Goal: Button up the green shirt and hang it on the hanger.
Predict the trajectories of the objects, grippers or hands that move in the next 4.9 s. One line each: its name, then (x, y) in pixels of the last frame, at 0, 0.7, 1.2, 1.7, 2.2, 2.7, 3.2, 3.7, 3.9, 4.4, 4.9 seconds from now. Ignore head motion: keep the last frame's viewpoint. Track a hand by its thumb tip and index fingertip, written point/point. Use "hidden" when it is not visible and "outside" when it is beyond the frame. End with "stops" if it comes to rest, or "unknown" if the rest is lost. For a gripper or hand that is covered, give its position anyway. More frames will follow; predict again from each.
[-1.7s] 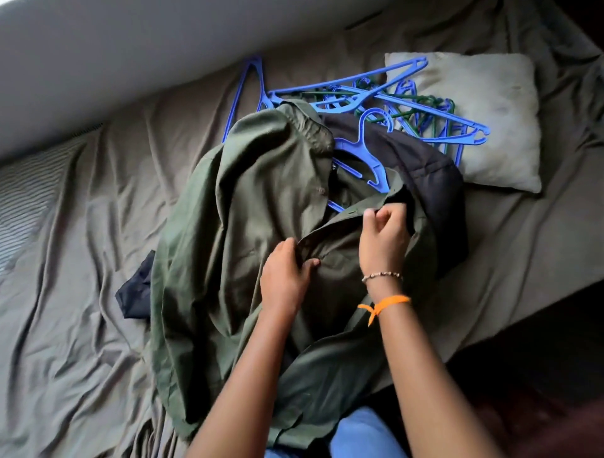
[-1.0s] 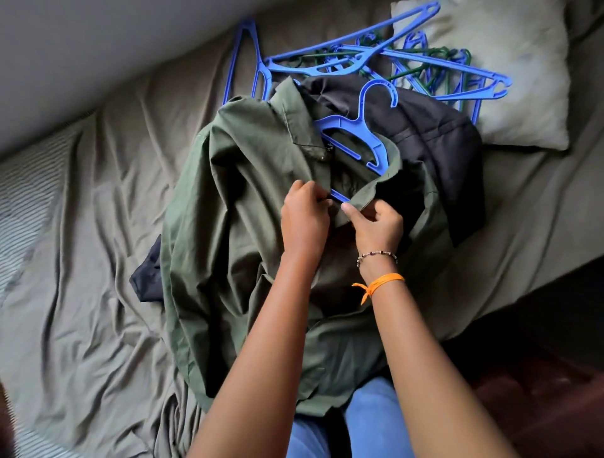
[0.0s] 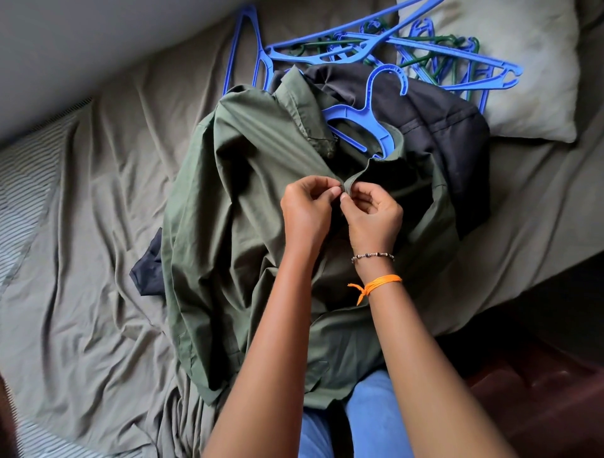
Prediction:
green button-up shirt: (293, 236) (294, 233) (295, 233) (298, 230) (297, 228) (302, 228) (302, 232) stops
left hand: (336, 191)/(340, 189) (341, 193)/(342, 196) (324, 165)/(330, 157) (333, 153)/(330, 152) (351, 153)/(352, 148) (350, 154)/(354, 158) (355, 157)/(351, 164) (355, 161)/(357, 166) (354, 163)/(357, 166) (362, 167)/(353, 173) (359, 173)/(350, 183)
right hand: (342, 195)/(348, 186) (338, 200)/(341, 195) (350, 151)/(357, 173) (365, 171)/(369, 168) (390, 154)/(389, 160) (355, 164)/(362, 165) (353, 163)/(354, 163) (364, 165)/(363, 166) (361, 167)/(361, 166) (353, 173)/(354, 174) (343, 176)/(349, 177)

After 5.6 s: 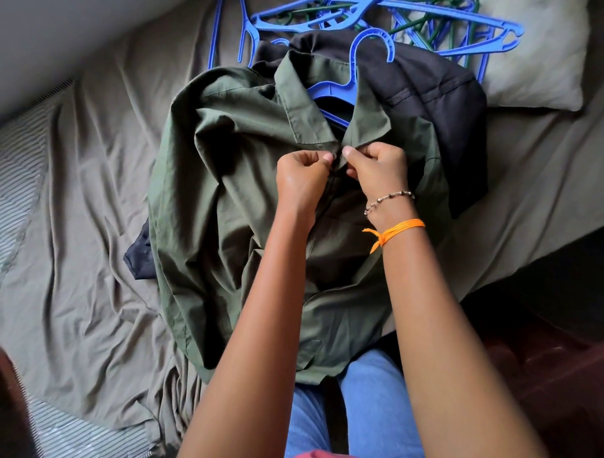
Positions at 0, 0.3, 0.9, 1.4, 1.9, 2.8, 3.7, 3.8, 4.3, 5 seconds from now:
green button-up shirt: (290, 213) (290, 213) (290, 213) (289, 213) (290, 212) (295, 217) outside outside hidden hidden
left hand: (330, 156)/(336, 161) (333, 155)/(338, 159) (334, 154)/(337, 158) (336, 159)/(337, 157) (329, 157)/(332, 161) (326, 106)/(313, 117) unknown
right hand: (343, 150)/(346, 161) (341, 156)/(346, 162) (339, 160)/(344, 162) (335, 162)/(338, 158) (333, 163)/(336, 165) (336, 42)/(342, 49) unknown

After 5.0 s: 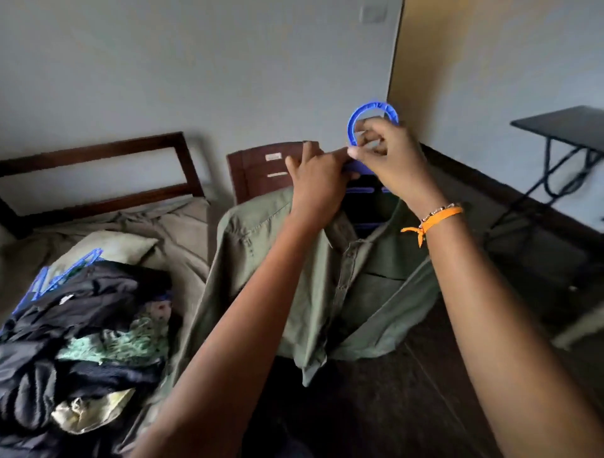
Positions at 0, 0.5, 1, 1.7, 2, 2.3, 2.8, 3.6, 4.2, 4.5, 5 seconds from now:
green button-up shirt: (330, 274) (533, 316) outside outside outside outside outside outside outside outside outside
blue plastic hanger: (361, 166) outside outside outside outside hidden hidden hidden hidden hidden hidden
left hand: (353, 166)/(353, 157) outside outside outside outside outside outside outside outside outside outside
right hand: (346, 148)/(344, 133) outside outside outside outside unknown

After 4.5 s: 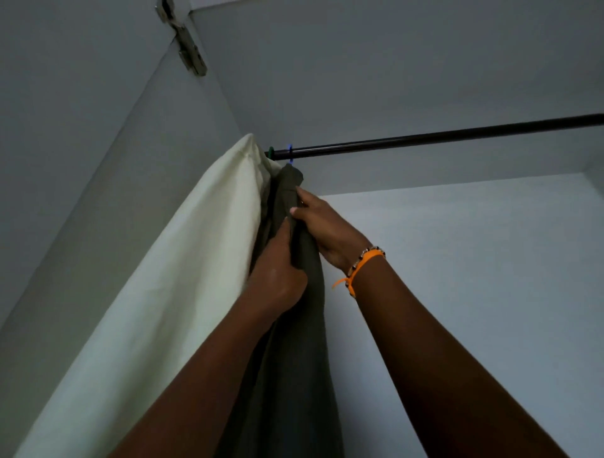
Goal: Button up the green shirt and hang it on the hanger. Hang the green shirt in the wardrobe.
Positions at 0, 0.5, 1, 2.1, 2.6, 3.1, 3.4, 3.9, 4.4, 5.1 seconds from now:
green button-up shirt: (294, 326) (285, 372) (285, 372) hidden hidden hidden hidden hidden hidden hidden
left hand: (295, 263)/(286, 207) (305, 285)/(304, 257) unknown
right hand: (292, 213)/(285, 192) (340, 304)/(313, 297) unknown

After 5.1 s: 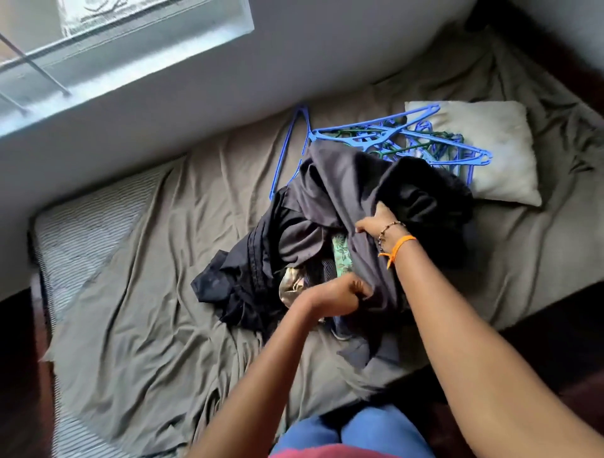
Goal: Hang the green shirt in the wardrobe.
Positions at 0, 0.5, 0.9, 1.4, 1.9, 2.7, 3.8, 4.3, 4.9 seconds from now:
dark gray button-up shirt: (377, 222) (376, 259) (369, 286) (342, 293) (356, 288) (385, 148) (488, 126) (429, 182) (456, 59)
left hand: (346, 306)/(358, 313) (353, 255)/(363, 240) (348, 312)/(341, 307) (341, 265)/(361, 248) (437, 184)/(407, 158) unknown
right hand: (355, 227)/(368, 208) (384, 281)/(382, 278) (405, 260)/(398, 251) (389, 249)/(411, 235) (467, 150)/(460, 124) outside unknown

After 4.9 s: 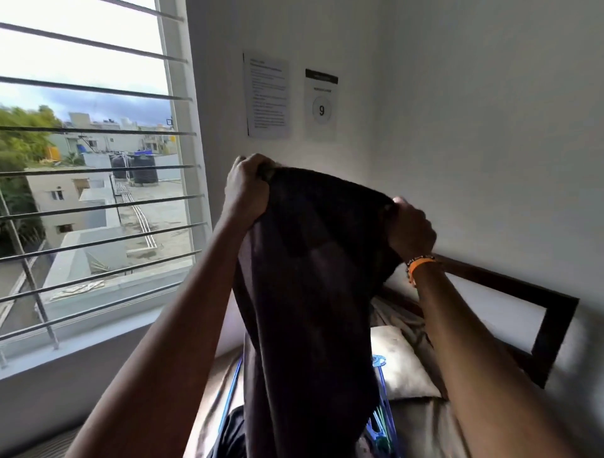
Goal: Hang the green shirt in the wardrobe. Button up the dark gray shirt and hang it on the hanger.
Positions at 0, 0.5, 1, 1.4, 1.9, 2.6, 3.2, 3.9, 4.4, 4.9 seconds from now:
dark gray button-up shirt: (313, 302) (339, 281) (319, 270) (315, 302) (322, 452) (323, 431) (319, 428) (295, 407) (322, 440) (327, 429)
left hand: (262, 178)/(276, 171) (242, 164)/(255, 153) (243, 148)/(249, 139) (295, 227)/(280, 212) outside/(274, 436) (264, 426)/(261, 426) (285, 457)/outside outside (325, 443)/(322, 454) (340, 419)/(337, 424)
right hand: (389, 206)/(391, 207) (413, 164)/(404, 144) (417, 160)/(412, 140) (356, 220)/(369, 212) outside/(301, 446) (260, 392)/(266, 397) (262, 404)/(261, 393) (296, 357)/(298, 352) (350, 428)/(351, 418) (332, 441)/(336, 431)

